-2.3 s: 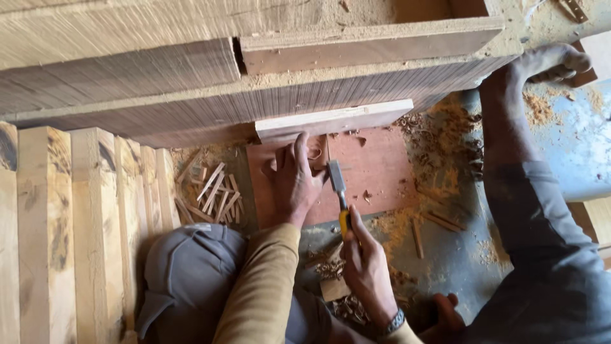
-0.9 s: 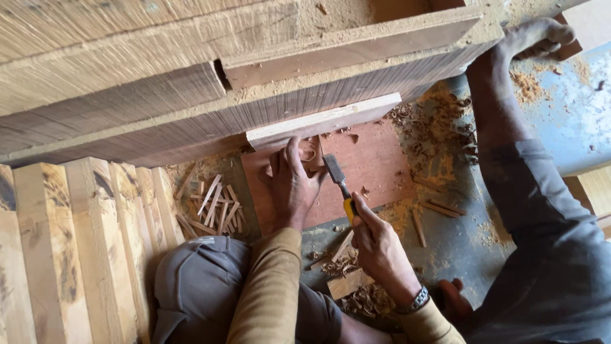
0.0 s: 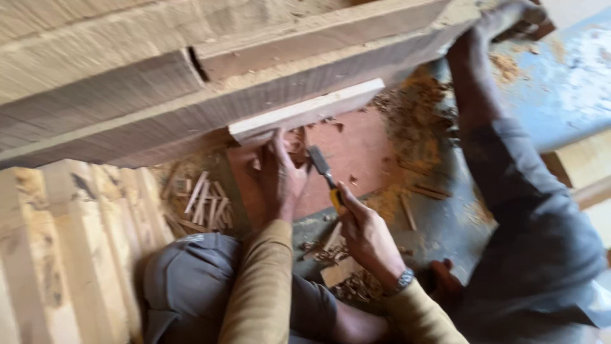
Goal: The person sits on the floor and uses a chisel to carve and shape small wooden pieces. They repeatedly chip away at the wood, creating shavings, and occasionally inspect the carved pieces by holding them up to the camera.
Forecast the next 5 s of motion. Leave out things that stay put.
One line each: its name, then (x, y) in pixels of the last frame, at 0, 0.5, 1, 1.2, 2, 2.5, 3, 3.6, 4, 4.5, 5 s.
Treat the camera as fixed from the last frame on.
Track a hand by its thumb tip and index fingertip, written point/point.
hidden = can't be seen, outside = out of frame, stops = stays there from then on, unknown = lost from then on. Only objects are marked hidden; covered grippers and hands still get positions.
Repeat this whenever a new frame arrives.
chisel with yellow and black handle: (335, 194) (335, 197) (323, 177) (327, 187) (379, 217) (383, 212) (393, 211) (395, 209) (402, 209) (418, 201) outside
thin wooden stick: (305, 143) (309, 143) (303, 146) (308, 144) (300, 141) (284, 170) hidden hidden hidden hidden hidden
left hand: (317, 159)/(281, 129) (317, 160)/(281, 128) (316, 162)/(281, 127) (318, 161)/(281, 127) (283, 142)/(285, 131) (269, 157)/(277, 145) (310, 167)/(319, 158) (312, 161)/(318, 170) (300, 151)/(303, 152) (345, 152)/(345, 149) (350, 172)/(346, 155)
right hand: (345, 213)/(342, 184) (340, 211)/(339, 184) (331, 191)/(331, 168) (334, 197)/(334, 168) (391, 231)/(388, 209) (396, 229)/(391, 202) (404, 226)/(398, 201) (409, 225)/(403, 198) (416, 227)/(408, 199) (430, 219)/(422, 193) (575, 222)/(589, 198)

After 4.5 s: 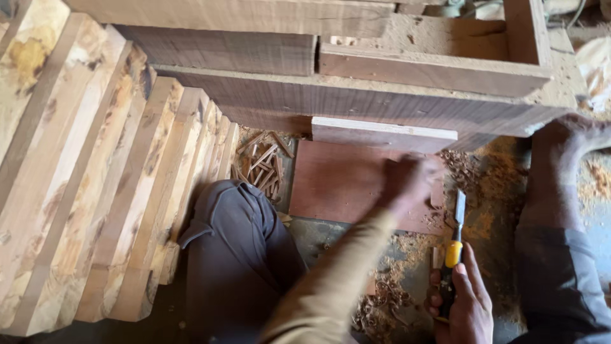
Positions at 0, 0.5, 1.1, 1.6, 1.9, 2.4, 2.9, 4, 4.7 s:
chisel with yellow and black handle: (454, 247) outside outside (579, 290) (564, 278) (581, 284) (575, 281) (524, 265) (391, 231)
thin wooden stick: (483, 262) (483, 262) (486, 252) (449, 225) (433, 218) (432, 238) (432, 256) stops
thin wooden stick: (472, 262) (472, 262) (472, 262) (472, 262) (472, 262) (456, 242) (434, 216) (374, 162) (381, 163)
left hand: (405, 180)/(407, 178) (402, 197)/(406, 180) (475, 242)/(485, 243) (446, 229)/(455, 224) (428, 227)/(433, 219) (474, 245)/(489, 248) (441, 204)/(451, 191) (370, 176)/(364, 173) (381, 183)/(362, 161)
right hand: (460, 267)/(462, 244) outside (608, 323)/outside (557, 306)/(565, 287) (546, 294)/(552, 276) (563, 300)/(566, 282) (558, 298)/(561, 281) (512, 282)/(511, 264) (384, 253)/(404, 226)

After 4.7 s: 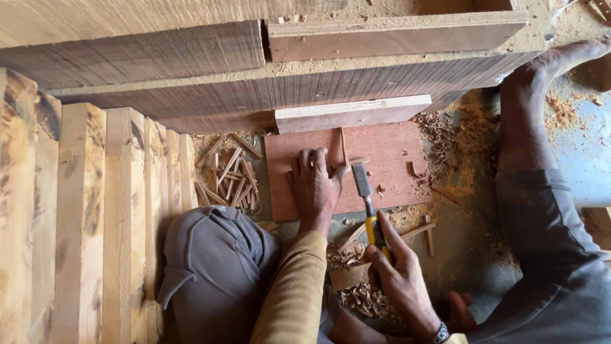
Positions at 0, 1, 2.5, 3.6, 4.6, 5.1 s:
chisel with yellow and black handle: (371, 223) (348, 225) (365, 225) (360, 200) (358, 208) (355, 184)
right hand: (370, 250)/(383, 212) (341, 242)/(357, 215) (365, 244)/(372, 212) (362, 214)/(366, 187) (361, 219)/(363, 193) (357, 198)/(359, 172)

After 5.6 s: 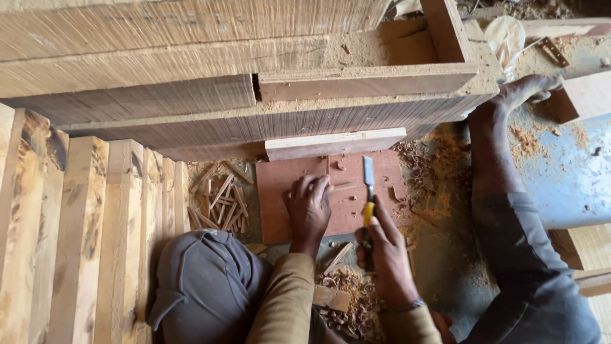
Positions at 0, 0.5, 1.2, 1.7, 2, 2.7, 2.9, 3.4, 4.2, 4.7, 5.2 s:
chisel with yellow and black handle: (369, 208) (365, 244) (340, 221) (336, 206) (340, 204) (355, 244) (352, 242) (345, 239) (355, 242) (363, 229) (350, 240)
left hand: (330, 188)/(326, 180) (337, 195)/(319, 183) (332, 195)/(307, 167) (333, 192)/(307, 168) (333, 192)/(316, 175) (337, 194)/(317, 185) (331, 195)/(318, 182) (330, 196)/(313, 175) (335, 197)/(313, 171) (335, 193)/(323, 192) (331, 192)/(319, 179)
right hand: (372, 222)/(375, 197) (367, 260)/(370, 231) (344, 231)/(342, 210) (340, 220)/(337, 201) (343, 217)/(345, 194) (362, 257)/(364, 221) (351, 249)/(354, 220) (342, 242)/(348, 214) (353, 244)/(357, 218) (360, 236)/(365, 206) (349, 247)/(353, 216)

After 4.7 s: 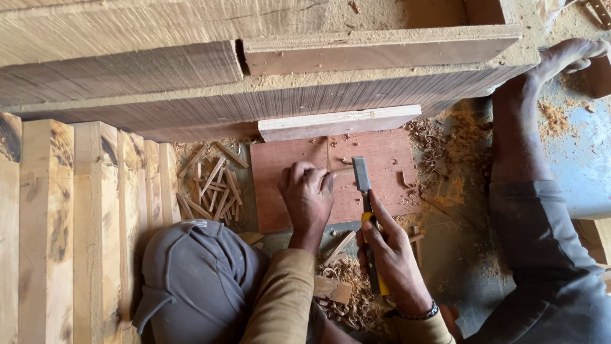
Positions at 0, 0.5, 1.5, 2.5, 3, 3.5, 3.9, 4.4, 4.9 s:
chisel with yellow and black handle: (368, 218) (353, 229) (347, 220) (344, 224) (341, 204) (339, 195) (357, 193) (374, 228) (358, 230)
left hand: (337, 176)/(324, 175) (332, 174)/(319, 161) (334, 180)/(313, 154) (332, 174)/(310, 151) (335, 173)/(309, 152) (338, 175)/(310, 152) (344, 177)/(311, 150) (335, 176)/(321, 175) (339, 177)/(319, 156)
right hand: (365, 225)/(370, 192) (352, 237)/(356, 202) (344, 219)/(350, 189) (340, 221)/(346, 192) (341, 209)/(347, 182) (340, 203)/(344, 174) (360, 192)/(362, 167) (376, 228)/(380, 200) (357, 234)/(359, 204)

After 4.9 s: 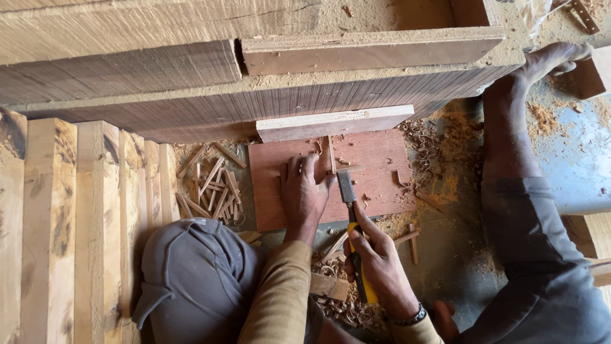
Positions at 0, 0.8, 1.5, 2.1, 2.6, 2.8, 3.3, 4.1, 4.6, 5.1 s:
chisel with yellow and black handle: (353, 228) (338, 218) (341, 210) (354, 192) (380, 231) (372, 230) (350, 227) (342, 224) (340, 222) (338, 191)
left hand: (335, 178)/(315, 157) (329, 173)/(305, 149) (330, 177)/(309, 150) (339, 178)/(319, 153) (338, 175)/(319, 172) (341, 180)/(314, 165) (335, 177)/(310, 157) stops
right hand: (352, 232)/(355, 203) (336, 218)/(342, 191) (338, 202)/(340, 177) (360, 188)/(357, 168) (386, 230)/(386, 203) (375, 230)/(376, 204) (349, 229)/(351, 201) (341, 222)/(345, 195) (338, 219)/(344, 193) (339, 200)/(336, 193)

